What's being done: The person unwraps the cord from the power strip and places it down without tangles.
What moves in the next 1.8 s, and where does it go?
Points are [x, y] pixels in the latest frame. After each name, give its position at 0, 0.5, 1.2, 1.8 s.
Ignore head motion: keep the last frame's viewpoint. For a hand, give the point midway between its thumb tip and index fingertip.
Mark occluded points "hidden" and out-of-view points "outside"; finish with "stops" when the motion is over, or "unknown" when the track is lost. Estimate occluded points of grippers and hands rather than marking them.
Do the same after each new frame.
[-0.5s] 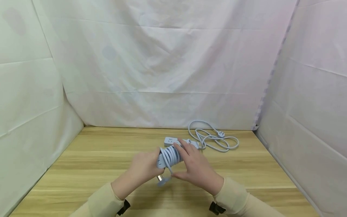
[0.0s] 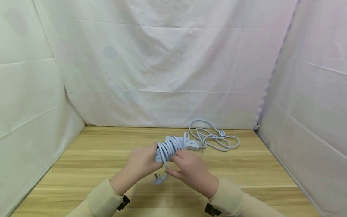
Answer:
white power strip with cord: [164, 153] [162, 150] [161, 152] [164, 160]
left hand: [158, 158] [158, 158] [159, 161] [160, 167]
right hand: [168, 168] [168, 162] [169, 159] [178, 152]

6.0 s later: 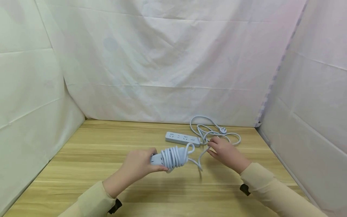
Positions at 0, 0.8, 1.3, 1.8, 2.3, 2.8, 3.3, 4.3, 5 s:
white power strip with cord: [162, 159] [160, 154] [159, 151] [163, 149] [166, 156] [166, 152] [164, 149] [158, 159] [154, 164]
left hand: [161, 167] [160, 161] [159, 159] [163, 157] [167, 164] [164, 156] [164, 154] [156, 166] [153, 172]
right hand: [209, 149] [203, 154] [194, 160] [176, 168] [178, 171] [176, 170] [173, 164] [180, 156] [193, 159]

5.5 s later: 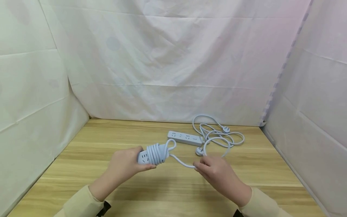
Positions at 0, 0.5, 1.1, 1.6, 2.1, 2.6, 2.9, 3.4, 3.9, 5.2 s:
left hand: [148, 164] [146, 161] [144, 163] [143, 168] [142, 171] [142, 168] [143, 168] [144, 166] [149, 163] [152, 158]
right hand: [195, 168] [198, 171] [211, 157] [220, 146] [221, 140] [219, 146] [213, 150] [201, 156] [174, 169] [164, 175]

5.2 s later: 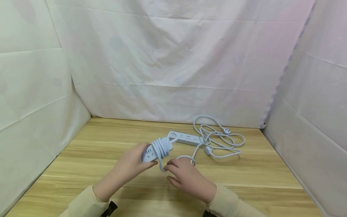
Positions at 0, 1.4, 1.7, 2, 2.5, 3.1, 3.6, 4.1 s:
white power strip with cord: [152, 152] [150, 164] [149, 166] [145, 159] [140, 153] [141, 155] [141, 158] [142, 159]
left hand: [154, 157] [150, 171] [150, 172] [148, 166] [143, 159] [142, 162] [142, 165] [142, 167]
right hand: [166, 175] [181, 155] [183, 154] [184, 158] [184, 171] [193, 170] [199, 160] [203, 143]

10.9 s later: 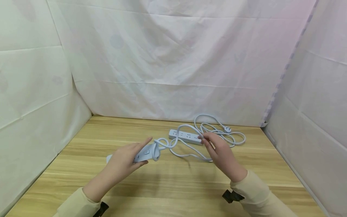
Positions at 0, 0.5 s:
right hand: [202, 140] [208, 137]

